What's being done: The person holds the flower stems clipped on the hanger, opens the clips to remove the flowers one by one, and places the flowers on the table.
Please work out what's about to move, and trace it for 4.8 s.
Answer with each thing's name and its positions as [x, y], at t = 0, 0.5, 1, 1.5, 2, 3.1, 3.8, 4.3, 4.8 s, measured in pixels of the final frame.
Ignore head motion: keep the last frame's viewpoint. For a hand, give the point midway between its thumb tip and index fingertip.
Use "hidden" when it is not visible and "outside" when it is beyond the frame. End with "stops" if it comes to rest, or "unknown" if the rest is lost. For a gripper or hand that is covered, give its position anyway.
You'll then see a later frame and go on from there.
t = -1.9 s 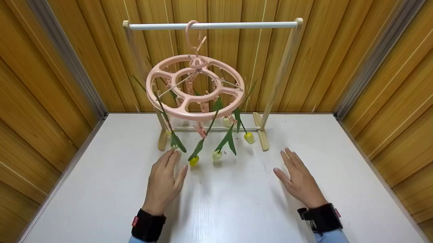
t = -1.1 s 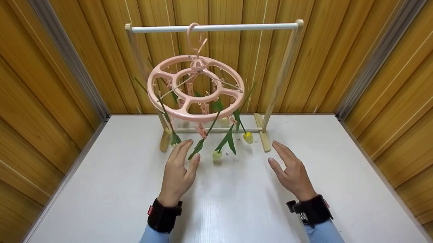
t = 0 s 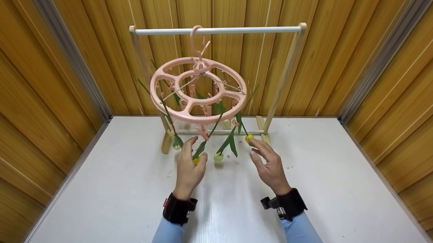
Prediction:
left hand: [205, 147] [209, 147] [212, 148] [213, 148] [216, 148] [214, 148] [214, 154] stops
right hand: [254, 148] [245, 148] [240, 152] [230, 147] [226, 132] [218, 132] stops

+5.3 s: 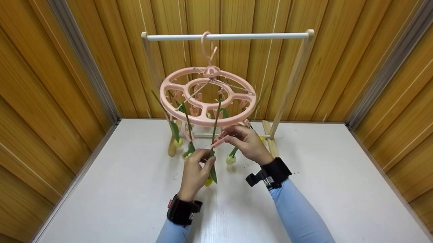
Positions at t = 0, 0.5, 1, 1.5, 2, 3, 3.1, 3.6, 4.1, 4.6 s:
yellow tulip: [212, 150] [211, 150] [211, 150] [210, 149] [210, 150] [208, 151] [208, 151] [206, 153] [202, 154] [195, 153]
left hand: [218, 157] [217, 157] [217, 157] [217, 158] [217, 158] [215, 159] [215, 160] [213, 163] [210, 164] [203, 163]
right hand: [227, 137] [227, 137] [228, 138] [228, 137] [228, 138] [232, 135] [232, 136] [237, 145] [246, 154] [247, 161]

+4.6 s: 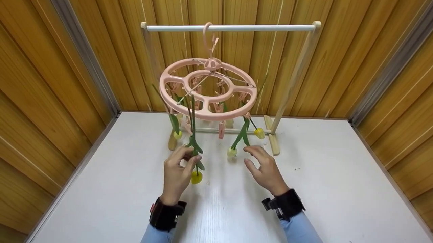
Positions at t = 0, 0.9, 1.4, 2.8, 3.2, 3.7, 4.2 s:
yellow tulip: [195, 148] [179, 148] [171, 150] [161, 161] [161, 159] stops
left hand: [203, 158] [187, 153] [177, 156] [165, 167] [163, 166] [158, 166] [157, 164]
right hand: [248, 156] [244, 159] [240, 161] [228, 167] [222, 169] [217, 171] [216, 173]

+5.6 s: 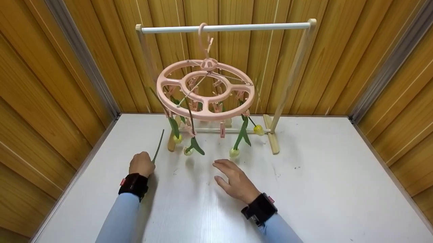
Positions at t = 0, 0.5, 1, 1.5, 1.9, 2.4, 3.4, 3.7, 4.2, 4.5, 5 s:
pale cream tulip: [194, 136] [194, 136] [194, 136] [194, 136] [194, 136] [184, 136] [196, 143] [197, 143] [197, 139] [203, 138] [207, 137]
left hand: [152, 167] [157, 159] [172, 152] [188, 144] [189, 138] [192, 136] [207, 140] [210, 140] [213, 141] [218, 142] [221, 143]
right hand: [217, 173] [219, 172] [220, 170] [221, 166] [223, 164] [224, 162] [230, 158] [231, 157] [230, 146] [232, 140] [231, 140]

